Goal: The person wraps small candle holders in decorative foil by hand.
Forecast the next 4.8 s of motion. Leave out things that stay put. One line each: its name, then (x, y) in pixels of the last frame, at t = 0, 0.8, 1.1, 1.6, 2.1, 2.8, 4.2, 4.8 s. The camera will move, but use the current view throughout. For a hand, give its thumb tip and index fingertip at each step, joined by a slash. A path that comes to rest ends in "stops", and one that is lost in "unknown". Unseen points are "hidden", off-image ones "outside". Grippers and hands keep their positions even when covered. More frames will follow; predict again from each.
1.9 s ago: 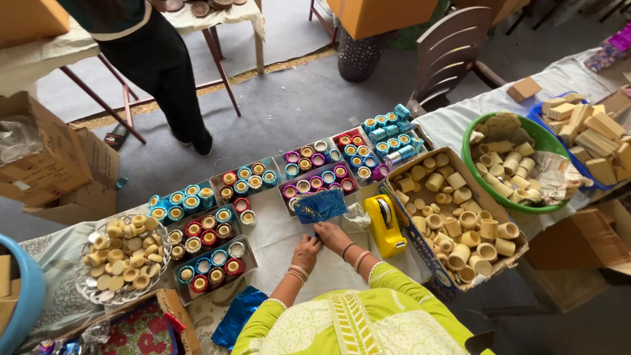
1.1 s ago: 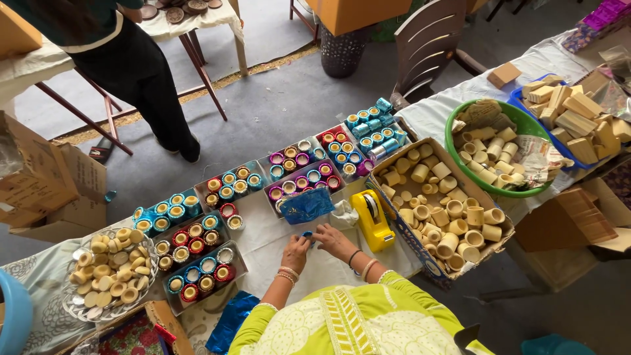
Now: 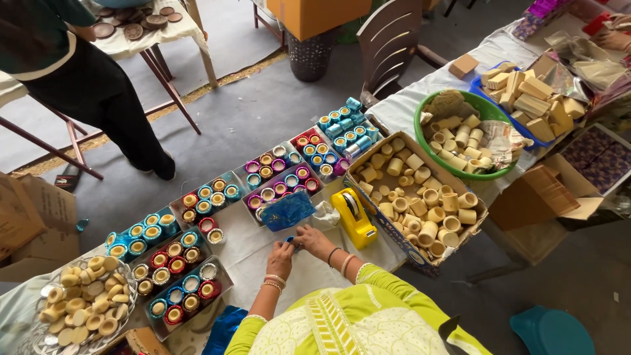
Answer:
right hand: (297, 249)/(294, 243) (298, 255)/(288, 248) (309, 247)/(303, 235) (343, 244)/(342, 239) (370, 227)/(369, 226) (364, 230)/(365, 229) (367, 254)/(368, 255) (297, 252)/(297, 250)

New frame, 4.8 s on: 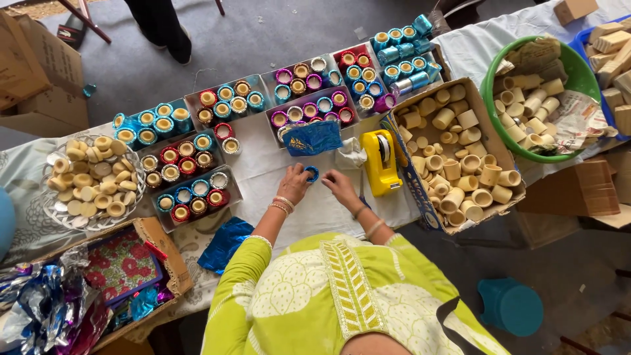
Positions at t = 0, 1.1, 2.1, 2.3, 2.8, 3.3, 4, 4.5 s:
left hand: (310, 184)/(311, 176) (309, 182)/(310, 175) (310, 183)/(313, 179) (311, 183)/(311, 179) (311, 184)/(312, 181) (308, 174)/(308, 169) stops
right hand: (322, 179)/(323, 177) (314, 172)/(314, 172) (313, 170)/(313, 159) (311, 173)/(314, 162) (324, 167)/(326, 166) (317, 167)/(315, 164) (316, 170)/(318, 167) (315, 172)/(316, 168)

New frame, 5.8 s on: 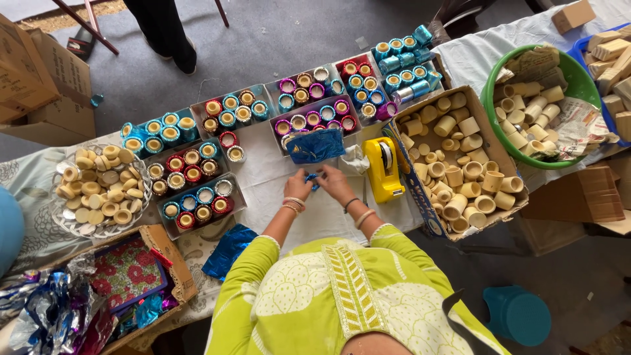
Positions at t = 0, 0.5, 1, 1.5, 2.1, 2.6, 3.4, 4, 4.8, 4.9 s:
small white round disc: hidden hidden hidden hidden hidden (244, 192) (309, 184) stops
left hand: (310, 180)/(307, 173) (287, 188)/(285, 182) (192, 209)/(192, 204) (92, 226)/(89, 223) (104, 229)/(76, 214) (255, 199)/(244, 183) (308, 195)/(309, 180) (306, 198)/(310, 185) (296, 187)/(297, 175) (298, 186)/(299, 177)
right hand: (318, 176)/(319, 170) (338, 196)/(336, 190) (354, 209)/(337, 200) (354, 218)/(345, 202) (356, 219)/(347, 201) (350, 219)/(343, 203) (350, 220)/(341, 205) (349, 221)/(341, 204) (335, 191)/(331, 186) (326, 178)/(321, 175)

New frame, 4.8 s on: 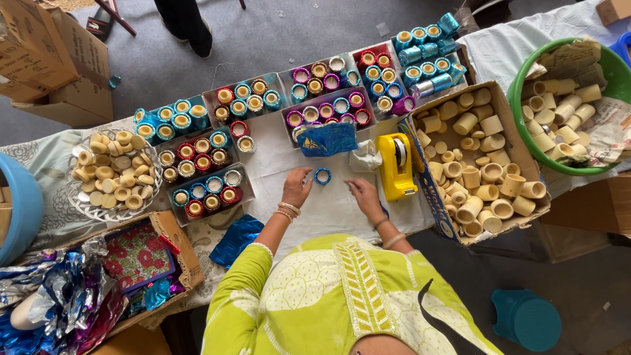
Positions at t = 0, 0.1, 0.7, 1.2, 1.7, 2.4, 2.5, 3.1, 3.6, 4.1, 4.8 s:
small candle holder wrapped in blue foil: (322, 177) (321, 177) (321, 178) (323, 181) (313, 194) (338, 197) (335, 196) (301, 182) (299, 180) (261, 130) (256, 131)
blue and silver foil sheet: (327, 139) (327, 139) (327, 139) (321, 145) (336, 174) (356, 177) (358, 179) (330, 182) (331, 177) stops
blue and silver foil sheet: hidden hidden hidden hidden hidden (369, 156) (369, 156) (352, 165) (351, 168) (347, 159) (346, 159)
left hand: (310, 180)/(311, 169) (313, 180)/(314, 171) (316, 176)/(315, 174) (323, 189)/(323, 165) (305, 199)/(306, 171) (335, 206)/(339, 184) (333, 200)/(331, 182) (307, 183)/(296, 178) (307, 187)/(297, 169) (268, 139)/(260, 121) (267, 161)/(270, 149)
right hand: (350, 186)/(346, 182) (341, 173)/(336, 169) (323, 170)/(325, 168) (337, 145)/(345, 125) (362, 172)/(366, 165) (377, 192)/(383, 181) (379, 193)/(384, 183) (345, 205)/(345, 197) (338, 202)/(341, 189) (340, 197)/(342, 183) (342, 194)/(344, 184)

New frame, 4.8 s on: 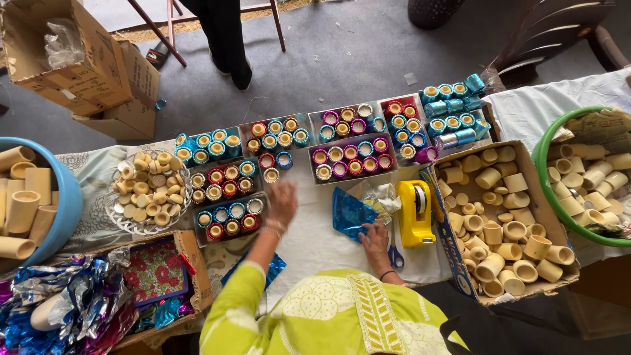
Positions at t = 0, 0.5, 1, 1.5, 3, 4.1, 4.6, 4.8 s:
blue and silver foil sheet: (351, 213) (349, 215) (343, 220) (307, 224) (241, 259) hidden hidden hidden
blue and silver foil sheet: (368, 200) (375, 209) (375, 220) (351, 225) (357, 229) stops
crinkled blue foil sheet: (268, 268) (268, 268) (268, 268) (268, 268) (228, 302) hidden hidden hidden
left hand: (291, 192)/(296, 182) (336, 240)/(328, 214) (328, 232)/(330, 230) (296, 230)/(291, 226) (228, 264)/(223, 258) (173, 297)/(175, 288) (184, 288)/(179, 295) (187, 287)/(180, 299)
right hand: (359, 234)/(363, 224) (353, 232)/(356, 221) (376, 238)/(385, 224) (367, 234)/(374, 225) (370, 241)/(362, 226) stops

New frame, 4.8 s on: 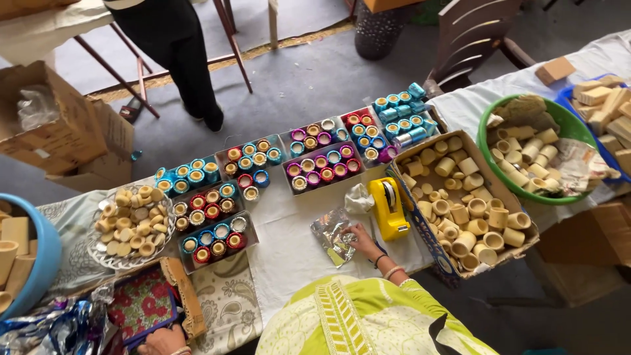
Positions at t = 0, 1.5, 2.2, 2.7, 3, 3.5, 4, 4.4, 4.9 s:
blue and silver foil sheet: (335, 236) (328, 221) (323, 235) (317, 239) (318, 251) (310, 244) (313, 234) (313, 228) (313, 227)
left hand: (175, 324)/(168, 340) (318, 238)/(306, 224) (312, 238)/(311, 236) (300, 235)/(303, 233) (306, 246)/(296, 238) (291, 245)/(288, 245) (301, 250)/(299, 237) (310, 258)/(309, 237) (310, 257)/(309, 235)
right hand: (351, 243)/(342, 232) (354, 236)/(348, 216) (356, 224)/(343, 223) (337, 243)/(332, 231) (334, 249)/(329, 245) (330, 240)/(328, 234) (329, 230)/(329, 219) (353, 231)/(352, 219) (422, 220)/(422, 213)

